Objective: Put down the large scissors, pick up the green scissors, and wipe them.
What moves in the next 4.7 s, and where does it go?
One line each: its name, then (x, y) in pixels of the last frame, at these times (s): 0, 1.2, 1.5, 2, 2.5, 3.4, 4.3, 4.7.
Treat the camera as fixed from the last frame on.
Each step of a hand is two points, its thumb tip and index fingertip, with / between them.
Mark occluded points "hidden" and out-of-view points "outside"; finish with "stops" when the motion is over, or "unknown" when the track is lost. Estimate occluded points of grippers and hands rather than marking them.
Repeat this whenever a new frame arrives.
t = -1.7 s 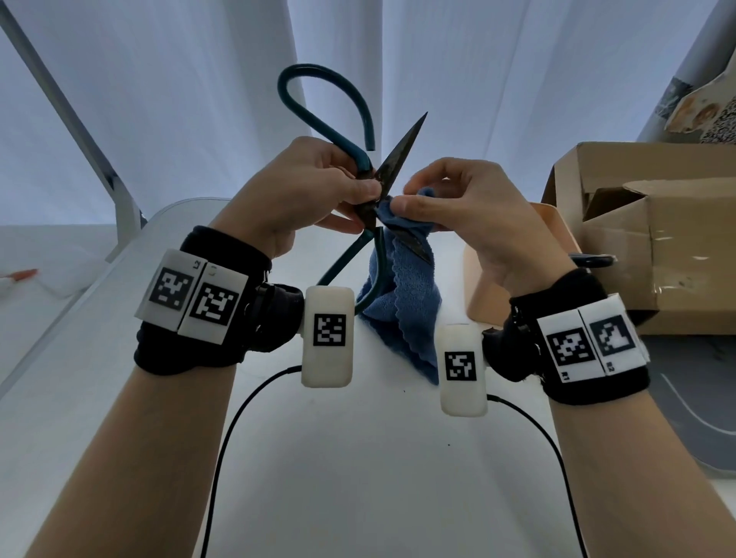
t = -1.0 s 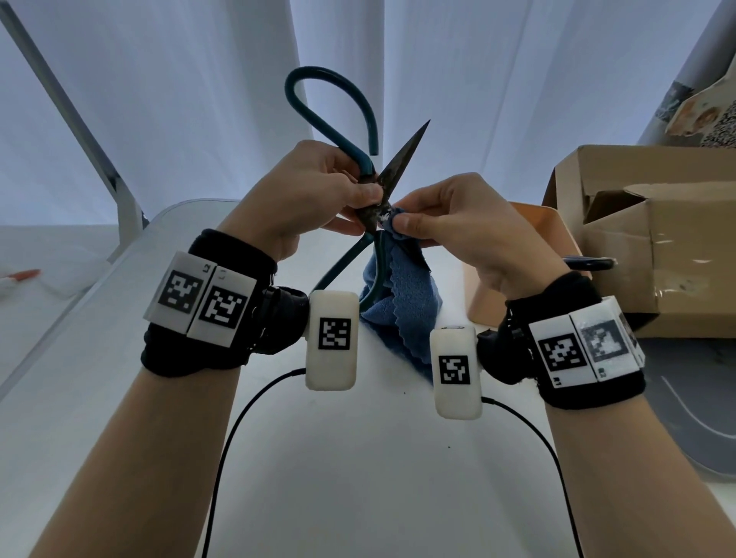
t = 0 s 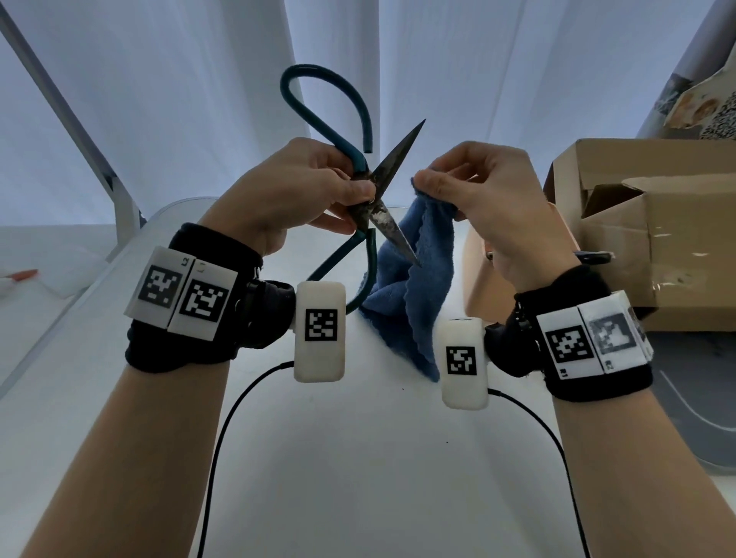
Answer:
green-handled scissors: (365, 205) (368, 203) (366, 204) (384, 186) (378, 181) (368, 176) (371, 172) (371, 168)
blue cloth: (414, 285) (407, 292) (404, 291) (412, 289) (411, 284) (410, 276) (403, 275) (404, 275)
left hand: (368, 185)/(373, 187) (372, 183)/(375, 184) (372, 185)/(376, 187) (401, 188)/(395, 177) (385, 181)/(385, 181) (374, 178)/(375, 179) (376, 172)/(382, 174) (377, 173)/(383, 172)
right hand: (413, 176)/(426, 181) (390, 217)/(412, 197) (384, 217)/(408, 197) (399, 213)/(424, 192) (399, 205)/(419, 185) (441, 160)/(448, 153) (384, 196)/(388, 215) (389, 197)/(389, 214)

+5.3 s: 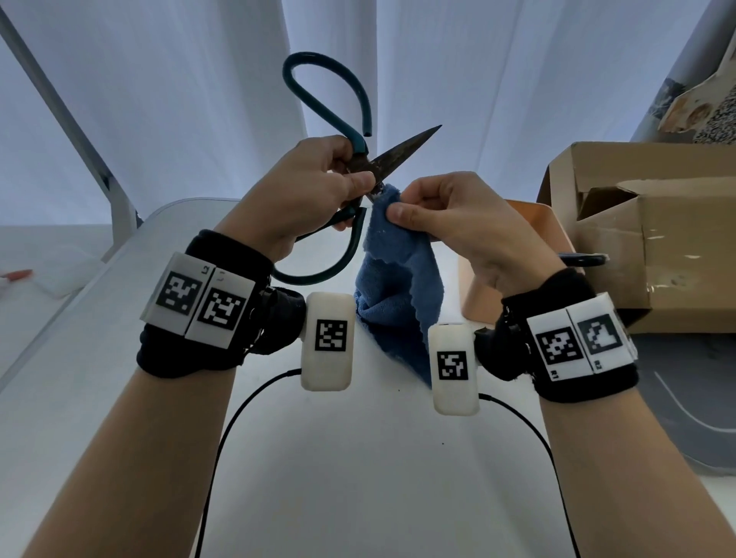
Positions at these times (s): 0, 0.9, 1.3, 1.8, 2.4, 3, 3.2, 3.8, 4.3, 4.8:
blue cloth: (401, 280) (404, 282) (402, 281) (404, 280) (401, 271) (404, 275) (402, 277) (412, 283) (417, 288) (392, 274)
left hand: (369, 174)/(374, 174) (367, 173)/(371, 173) (365, 170)/(369, 172) (368, 172)/(372, 173) (376, 174)/(383, 177) (373, 176)/(374, 177) (366, 173)/(369, 174) (382, 180)/(387, 181) (363, 170)/(369, 172) (370, 180)/(373, 181)
right hand: (388, 210)/(392, 218) (397, 218)/(394, 210) (388, 213)/(401, 210) (390, 218)/(398, 201) (387, 203)/(402, 192) (388, 210)/(409, 191) (394, 216)/(410, 190) (396, 215)/(423, 195) (409, 227)/(406, 204) (398, 200)/(412, 193)

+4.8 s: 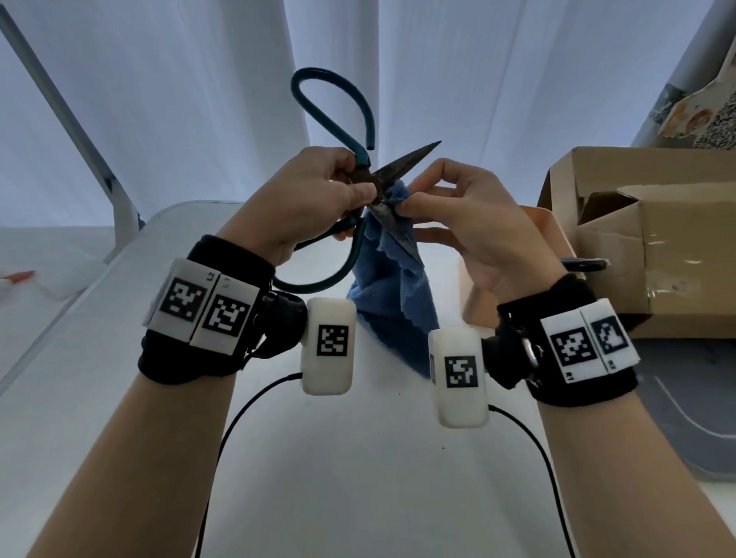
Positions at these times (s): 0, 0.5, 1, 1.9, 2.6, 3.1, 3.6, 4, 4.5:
right hand: (399, 204)/(414, 198) (395, 219)/(409, 206) (390, 213)/(405, 203) (397, 205)/(428, 187) (394, 206)/(426, 189) (393, 215)/(424, 193) (391, 216)/(424, 197) (393, 216)/(424, 197) (398, 227)/(425, 198)

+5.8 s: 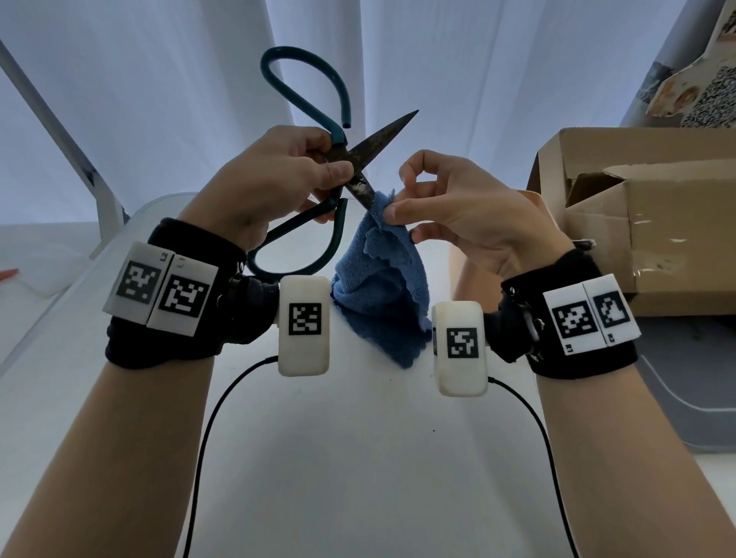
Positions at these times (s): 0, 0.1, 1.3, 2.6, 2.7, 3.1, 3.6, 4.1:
green-handled scissors: (343, 160) (342, 160) (342, 159) (373, 145) (378, 145) (376, 137) stops
blue cloth: (383, 278) (384, 280) (382, 278) (372, 250) (375, 250) (381, 259) (384, 262) (384, 256)
left hand: (346, 164)/(356, 162) (347, 165)/(356, 163) (347, 165)/(355, 164) (379, 142)/(379, 154) (383, 146)/(384, 156) (381, 138)/(379, 149) (385, 141)/(384, 148) (379, 140)/(377, 146)
right hand: (382, 215)/(405, 187) (384, 216)/(406, 188) (377, 207)/(402, 187) (394, 161)/(394, 149) (392, 161)/(400, 152) (398, 153)/(409, 144) (393, 159)/(401, 150) (409, 159)/(418, 148)

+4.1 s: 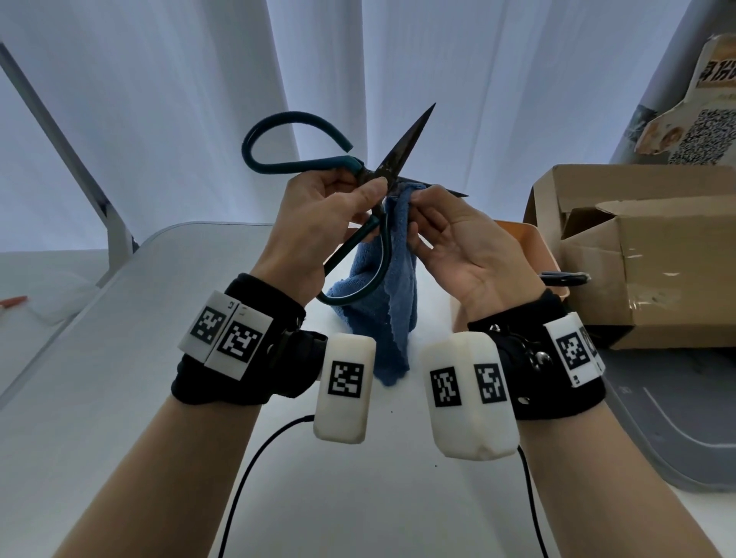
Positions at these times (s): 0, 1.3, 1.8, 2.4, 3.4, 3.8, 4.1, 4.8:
right hand: (409, 197)/(418, 187) (404, 208)/(420, 200) (398, 214)/(415, 197) (404, 209)/(423, 190) (401, 203)/(410, 187) (403, 202)/(412, 183) (400, 205)/(408, 188) (408, 201)/(422, 186)

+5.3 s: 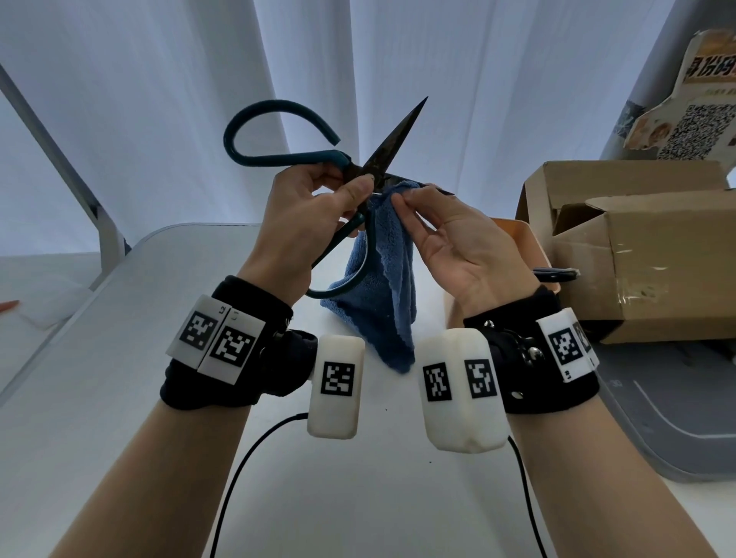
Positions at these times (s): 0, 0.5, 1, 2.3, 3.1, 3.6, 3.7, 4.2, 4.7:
green-handled scissors: (362, 177) (320, 161) (316, 161) (357, 180) (349, 174) stops
blue cloth: (381, 283) (379, 283) (364, 305) (378, 258) stops
left hand: (368, 173)/(360, 179) (327, 158)/(324, 161) (323, 160)/(319, 164) (365, 175)/(358, 177) (357, 175)/(348, 173) stops
right hand: (403, 197)/(418, 183) (413, 204)/(422, 197) (380, 332)/(377, 301) (376, 201)/(378, 197) (391, 201)/(406, 189) (397, 196)/(421, 185) (399, 196)/(422, 185) (399, 199)/(422, 180) (401, 203)/(424, 181)

